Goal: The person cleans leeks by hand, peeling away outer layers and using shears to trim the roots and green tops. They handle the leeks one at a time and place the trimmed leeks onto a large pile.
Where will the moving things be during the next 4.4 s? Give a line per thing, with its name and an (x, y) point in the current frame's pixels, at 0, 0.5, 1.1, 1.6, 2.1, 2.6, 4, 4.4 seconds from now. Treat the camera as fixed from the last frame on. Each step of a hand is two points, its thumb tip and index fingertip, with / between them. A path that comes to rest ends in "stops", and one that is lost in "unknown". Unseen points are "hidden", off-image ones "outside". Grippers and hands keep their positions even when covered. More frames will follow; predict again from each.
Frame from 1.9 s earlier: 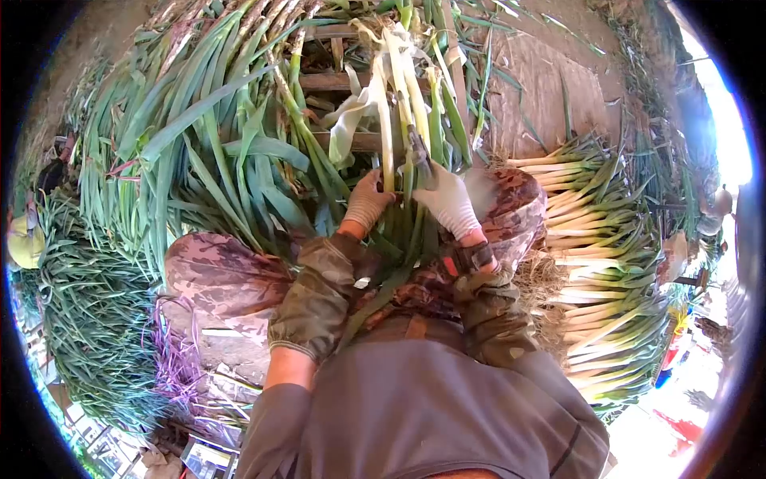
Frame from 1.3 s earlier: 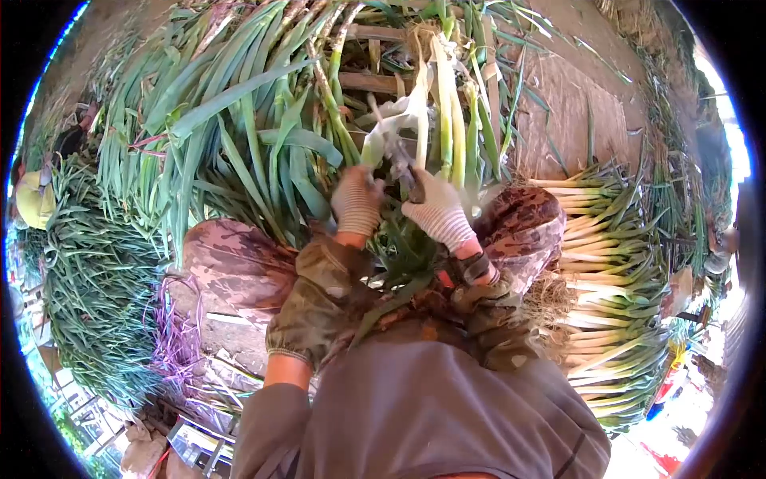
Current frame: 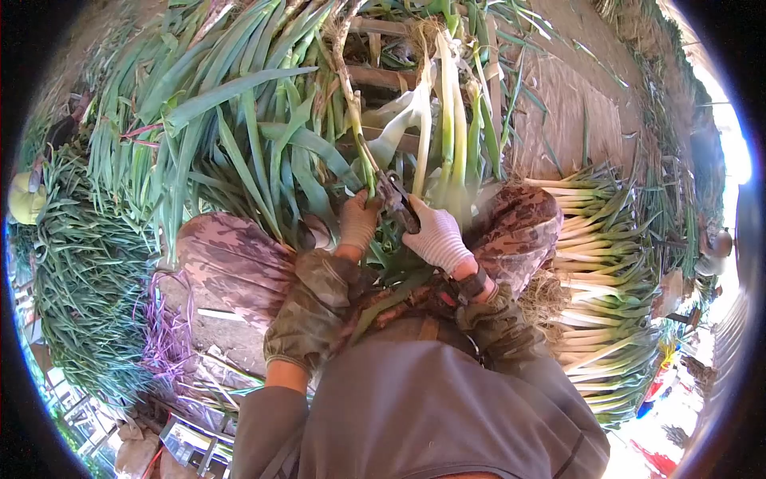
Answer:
metal trimming tool with thin tip: (396, 201) (376, 133) (381, 113) (375, 141) (406, 159) (396, 223) (365, 117) (363, 95)
slender leek: (358, 138) (356, 132) (373, 134) (377, 125) stops
long leek: hidden hidden (335, 71) (334, 70) (347, 73) (348, 130) (343, 120) (345, 121)
left hand: (380, 196)/(377, 193) (379, 196)/(378, 195) (400, 205)/(388, 203) (344, 121)/(332, 102) (344, 113)/(335, 90) (346, 162)/(345, 146) (344, 163)/(341, 151) (347, 165)/(342, 154)
right hand: (407, 235)/(412, 195) (384, 164)/(390, 132) (385, 148)/(395, 125) (382, 178)/(386, 147) (409, 196)/(417, 164) (402, 262)/(408, 219) (369, 148)/(382, 121) (362, 119)/(377, 100)

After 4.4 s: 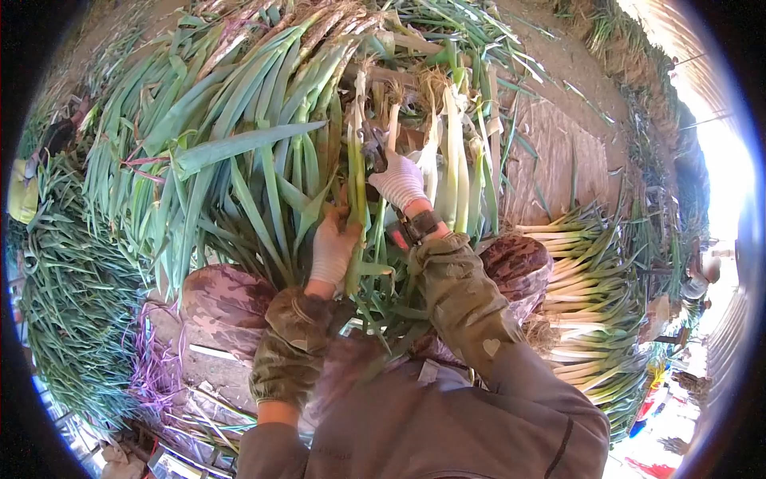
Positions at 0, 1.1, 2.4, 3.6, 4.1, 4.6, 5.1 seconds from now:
metal trimming tool with thin tip: (375, 152) (400, 214) (393, 245) (436, 266) (398, 299) (402, 284) (398, 242)
long leek: (358, 180) (364, 162) (408, 189) stops
thick leek: hidden hidden (317, 96) (369, 193) (368, 193) (372, 194) (374, 198)
left hand: (358, 224)/(352, 211) (378, 205)/(361, 178) (311, 140)/(287, 121) (361, 244)/(355, 220) (365, 242)/(352, 221) (372, 246)/(352, 214) (377, 247)/(363, 223)
right hand: (373, 177)/(387, 157) (400, 249)/(410, 213) (397, 285)/(400, 241) (433, 300)/(440, 261) (407, 332)/(414, 293) (405, 317)/(415, 281) (399, 277)/(413, 242)

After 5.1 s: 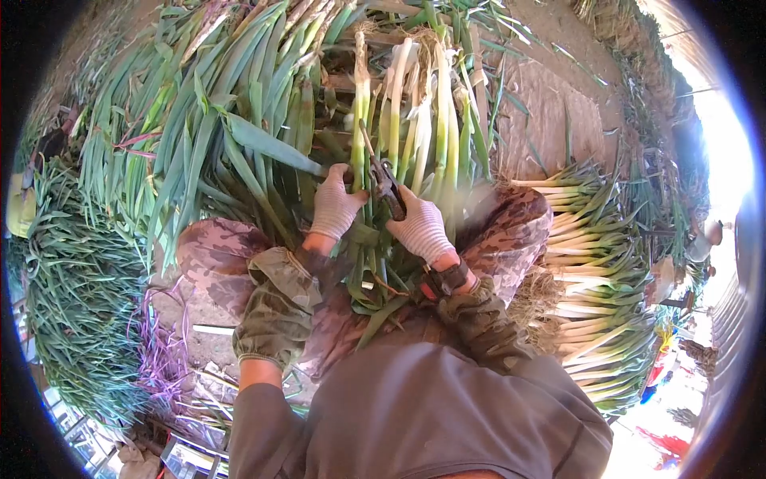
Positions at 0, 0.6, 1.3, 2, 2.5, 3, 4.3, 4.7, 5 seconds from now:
metal trimming tool with thin tip: (387, 187) (379, 131) (377, 83) (383, 94) (404, 210) (434, 185) (444, 223) (428, 225) (438, 204)
long leek: (395, 132) (395, 132) (395, 132) (395, 132) (395, 132) (394, 149) (377, 143) (365, 152) (369, 148)
thick leek: (359, 144) (357, 126) (360, 125) (359, 131) (360, 134) (393, 142) (373, 140) (360, 150) (364, 146)
left hand: (366, 192)/(350, 170) (363, 191)/(351, 165) (361, 197)/(352, 169) (372, 195)/(349, 169) (374, 196)/(350, 171) (402, 200)/(382, 174) (388, 187)/(380, 173) (376, 202)/(371, 188) (381, 202)/(375, 189)
right hand: (390, 222)/(402, 187) (382, 159)/(391, 144) (374, 107)/(391, 90) (376, 119)/(392, 106) (404, 243)/(412, 207) (427, 219)/(440, 189) (442, 265)/(447, 230) (429, 266)/(433, 230) (434, 243)/(442, 208)

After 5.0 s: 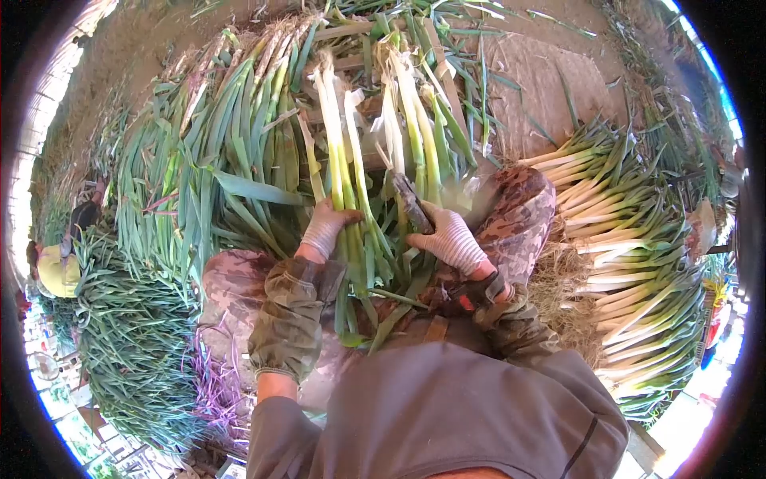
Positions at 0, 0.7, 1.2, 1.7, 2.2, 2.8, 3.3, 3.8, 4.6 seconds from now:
slender leek: (357, 168) (336, 158) (346, 99) (358, 86) (363, 98) (378, 71) (447, 67) (430, 66) (484, 69)
long leek: (345, 168) (327, 164) (348, 107) (366, 95) (399, 119) (421, 98) (470, 103) (454, 105) (485, 101)
thick leek: (335, 168) (312, 166) (340, 106) (351, 90) (391, 120) (417, 107) (483, 103) (471, 100) (509, 96)
peeled leek skin: hidden hidden (274, 39) (240, 33) (219, 44) hidden hidden hidden hidden
peeled leek skin: hidden hidden hidden hidden hidden (344, 95) (308, 39) (373, 97) outside
left hand: (361, 213)/(357, 203) (348, 222)/(345, 207) (383, 230)/(366, 199) (287, 28)/(269, 9) (179, 8)/(181, 10) (353, 41)/(343, 23) (315, 40)/(312, 36) (371, 6)/(371, 2) outside
right hand: (411, 240)/(418, 205) (380, 218)/(401, 184) (322, 121)/(337, 113) (367, 160)/(365, 135) (403, 193)/(398, 169) (418, 185)/(399, 170) (474, 159)/(448, 148) (472, 184)/(442, 165) (502, 156)/(475, 143)

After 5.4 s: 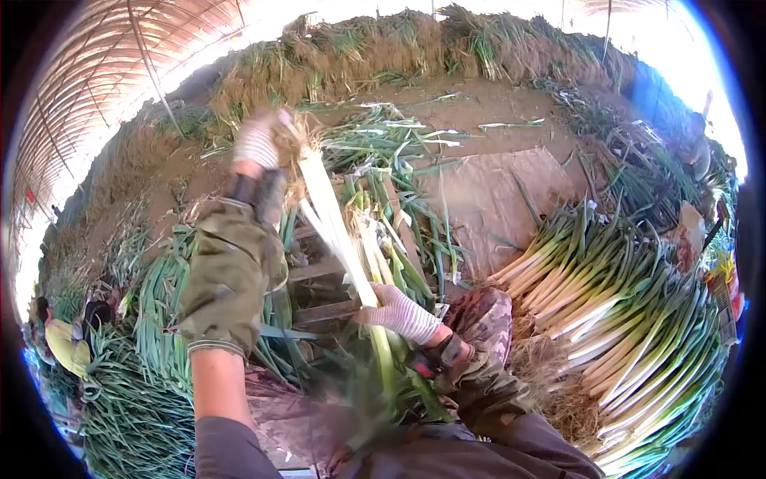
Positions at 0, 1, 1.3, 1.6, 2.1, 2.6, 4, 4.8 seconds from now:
leek with loose white skin: (360, 292) (360, 292) (360, 292) (360, 292) (360, 292) (360, 292) (360, 292) (359, 275)
slender leek: (341, 257) (369, 218) hidden hidden hidden hidden hidden hidden
long leek: (353, 263) (344, 238) hidden hidden hidden hidden hidden hidden
thick leek: (356, 266) (331, 244) (314, 233) (182, 164) (382, 293) (641, 348) hidden hidden
left hand: (278, 113)/(281, 111) (348, 220)/(356, 215) (312, 192)/(316, 186) (224, 125)/(223, 120) (376, 322)/(382, 302) (340, 275)/(349, 224) (377, 337)/(366, 329) (364, 341)/(358, 344)
right hand: (356, 315)/(355, 304) (368, 237)/(359, 234) (332, 254)/(348, 246) (368, 227)/(383, 183) (417, 268)/(413, 258) (619, 356)/(615, 360) (515, 320)/(519, 314) (342, 279)/(351, 280)

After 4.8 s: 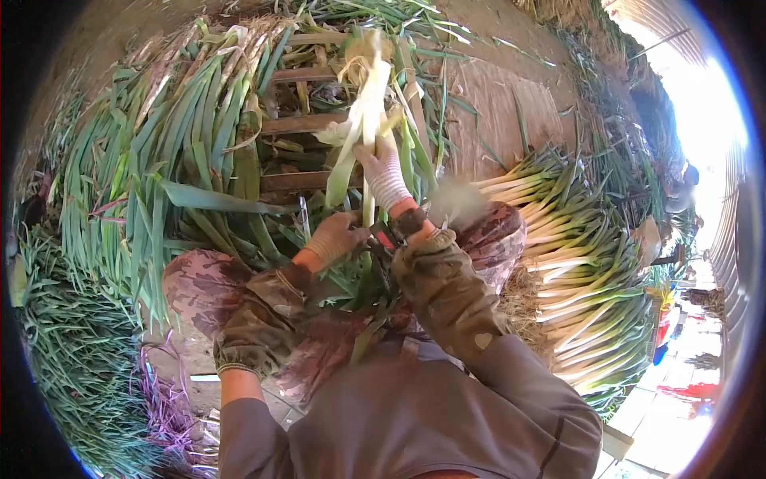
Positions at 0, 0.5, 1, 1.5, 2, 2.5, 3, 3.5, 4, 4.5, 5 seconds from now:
leek with loose white skin: (370, 144) (340, 154) (387, 149) (358, 167) (333, 167) (348, 170) (374, 152) (376, 162) (378, 124) (403, 224) outside
peeled leek skin: (341, 162) (315, 170) (259, 123) (264, 172) stops
leek root clump: (365, 50) (317, 69) (358, 68) (347, 55) (317, 22) (300, 33) hidden hidden hidden hidden hidden
short white leek piece: hidden hidden hidden hidden hidden hidden (373, 80) (415, 115) (312, 28) (335, 175) hidden
left hand: (358, 230)/(346, 231) (339, 120)/(328, 121) (271, 75)/(274, 66) (357, 107)/(357, 88) (326, 58)/(325, 42) (267, 25)/(265, 20) (382, 138)/(386, 124) (402, 130)/(409, 112) (322, 59)/(311, 32) (330, 201)/(319, 197) (403, 39)/(380, 23)
right hand: (356, 145)/(361, 149) (354, 156)/(343, 177) (397, 145)/(378, 168) (358, 173)/(347, 178) (339, 189)/(336, 187) (348, 191)/(345, 191) (375, 184)/(352, 197) (359, 177)/(348, 172) (405, 140)/(385, 140) (411, 222)/(404, 214) (386, 157)/(401, 145)

